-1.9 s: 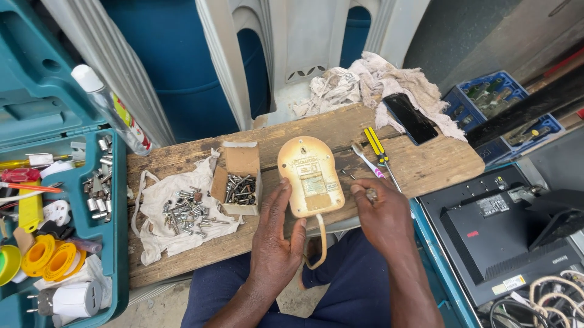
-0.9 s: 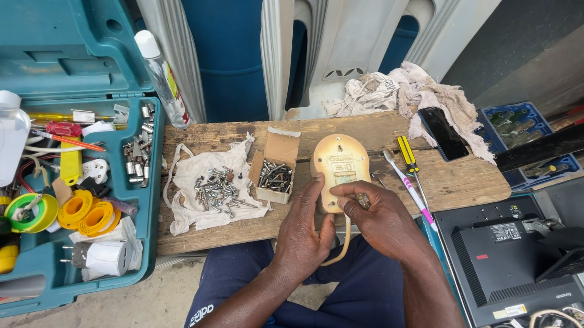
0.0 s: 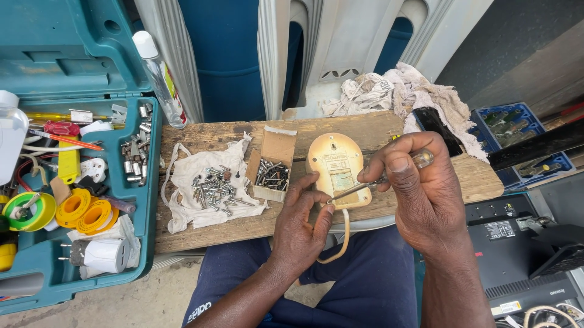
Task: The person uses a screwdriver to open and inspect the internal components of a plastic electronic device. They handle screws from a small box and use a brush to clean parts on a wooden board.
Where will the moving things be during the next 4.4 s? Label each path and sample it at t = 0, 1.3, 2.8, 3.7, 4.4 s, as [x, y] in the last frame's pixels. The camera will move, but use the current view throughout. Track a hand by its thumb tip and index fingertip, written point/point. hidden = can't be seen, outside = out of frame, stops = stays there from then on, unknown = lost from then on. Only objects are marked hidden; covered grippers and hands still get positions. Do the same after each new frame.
clear-handled screwdriver: [383, 178] [368, 179] [365, 171] [366, 174] [363, 176]
left hand: [330, 206]/[328, 201] [340, 211]/[335, 195] [339, 213]/[336, 187] stops
right hand: [396, 158]/[392, 156] [381, 185]/[364, 136] [362, 170]/[371, 142] [372, 181]/[355, 147] [361, 191]/[345, 144]

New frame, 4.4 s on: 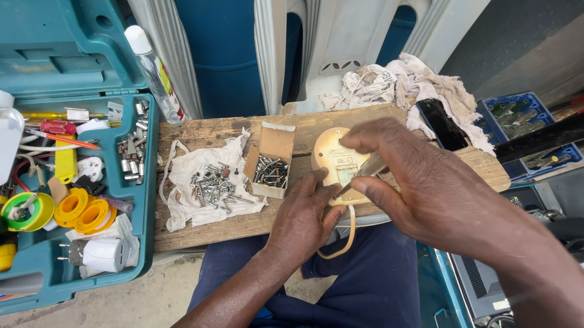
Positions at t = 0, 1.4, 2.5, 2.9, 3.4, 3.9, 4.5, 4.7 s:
clear-handled screwdriver: [362, 174] [360, 175] [371, 166] [368, 168] [372, 169] [360, 178] [361, 188] [359, 180]
right hand: [360, 190]/[343, 141] [361, 183]/[351, 128] [373, 163]/[371, 139] [370, 167]/[364, 153] [358, 161]/[380, 148] [354, 158]/[359, 142] [370, 179]/[376, 164] [356, 186]/[358, 169]

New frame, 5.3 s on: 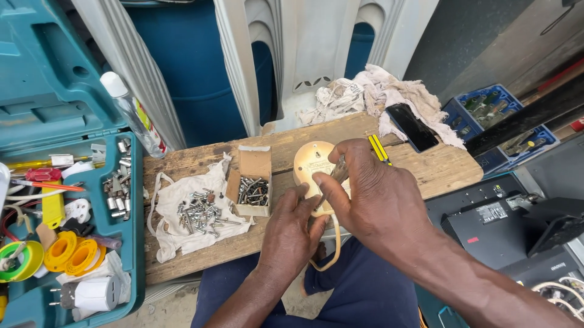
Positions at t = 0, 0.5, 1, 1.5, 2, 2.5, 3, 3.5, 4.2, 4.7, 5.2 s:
cream plastic electronic device with cord: [319, 177] [317, 177] [331, 182] [336, 181] [332, 180] [332, 205] [345, 201] [438, 159] [422, 170] [418, 172] [430, 170]
clear-handled screwdriver: [333, 180] [325, 190] [318, 200] [391, 155] [365, 174] [376, 173] [382, 174] [487, 143] [467, 146] [472, 149] [477, 152]
left hand: [326, 219]/[317, 195] [327, 219]/[319, 197] [325, 219]/[318, 196] [333, 210]/[317, 194] [326, 201]/[304, 171] [321, 231]/[296, 194] [340, 238]/[309, 196] [354, 184]/[361, 171] [323, 205]/[332, 200] [193, 214]/[198, 209] [268, 211]/[248, 157]
right hand: [321, 182]/[339, 160] [332, 202]/[332, 200] [326, 196]/[354, 180] [415, 177]/[399, 166] [372, 199]/[363, 189] [376, 191]/[368, 180] [370, 201]/[358, 192] [463, 158]/[448, 172] [444, 167]/[425, 172] [435, 168]/[430, 168] [453, 170]/[442, 167]

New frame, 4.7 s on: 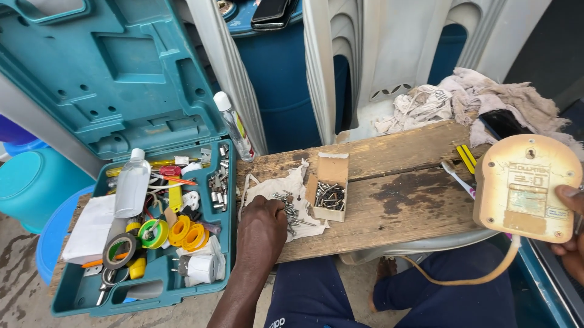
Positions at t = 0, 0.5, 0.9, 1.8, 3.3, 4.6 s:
cream plastic electronic device with cord: [528, 188] [548, 185] [536, 188] [528, 190] [424, 208] [385, 209]
clear-handled screwdriver: outside outside outside outside [498, 191] [481, 174]
small cardboard box of screws: [329, 191] [334, 190] [334, 191] [267, 158] [264, 167] [264, 167]
left hand: [279, 210]/[283, 206] [349, 214]/[333, 161] [347, 225]/[333, 173] [283, 181]/[271, 145] [431, 223]/[424, 205] [379, 209]/[376, 185]
right hand: [555, 184]/[547, 183] [583, 186]/[567, 183] [566, 186]/[553, 184] [559, 189]/[545, 185] [490, 209]/[457, 193] [485, 181]/[484, 173]

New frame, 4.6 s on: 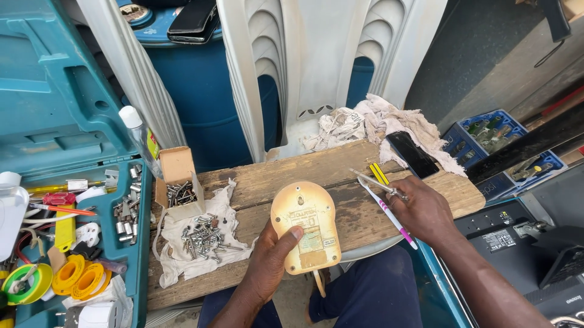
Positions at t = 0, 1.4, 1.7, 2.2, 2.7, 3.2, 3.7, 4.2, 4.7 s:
cream plastic electronic device with cord: [306, 227] [314, 223] [313, 222] [319, 221] [333, 223] stops
clear-handled screwdriver: [385, 188] [315, 175] [313, 173] [347, 166] [372, 189] [389, 175] [388, 166] [377, 166] [371, 162]
small bluish screw: hidden hidden hidden [319, 182] [331, 184] [342, 187] stops
left hand: [299, 228]/[297, 203] [312, 222]/[298, 208] [310, 222]/[298, 210] [318, 216]/[291, 191] [326, 215]/[323, 182] [335, 199]/[341, 190] [336, 190]/[341, 188] stops
right hand: [388, 194]/[387, 187] [315, 183]/[318, 173] [312, 183]/[318, 173] [341, 187]/[337, 176] [387, 206]/[379, 189] [404, 187]/[404, 162] [401, 157]/[400, 141] [390, 151]/[386, 139] [371, 153]/[369, 120]

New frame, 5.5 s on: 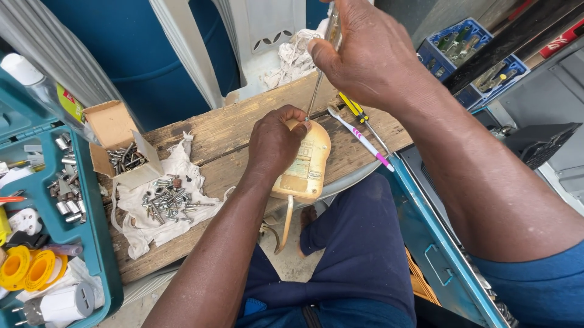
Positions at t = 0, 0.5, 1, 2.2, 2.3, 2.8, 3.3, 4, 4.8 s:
clear-handled screwdriver: [324, 62] [327, 59] [317, 60] [315, 71] [315, 61] [318, 59] [321, 61] [316, 79] [313, 82]
left hand: [307, 122]/[307, 122] [307, 121]/[307, 118] [311, 131]/[304, 115] stops
right hand: [309, 45]/outside [327, 48]/outside [311, 35]/outside [295, 19]/[314, 22] [296, 48]/[297, 11] [311, 49]/[302, 12] [320, 49]/[306, 22] [303, 68]/[354, 48] [287, 56]/[304, 46]

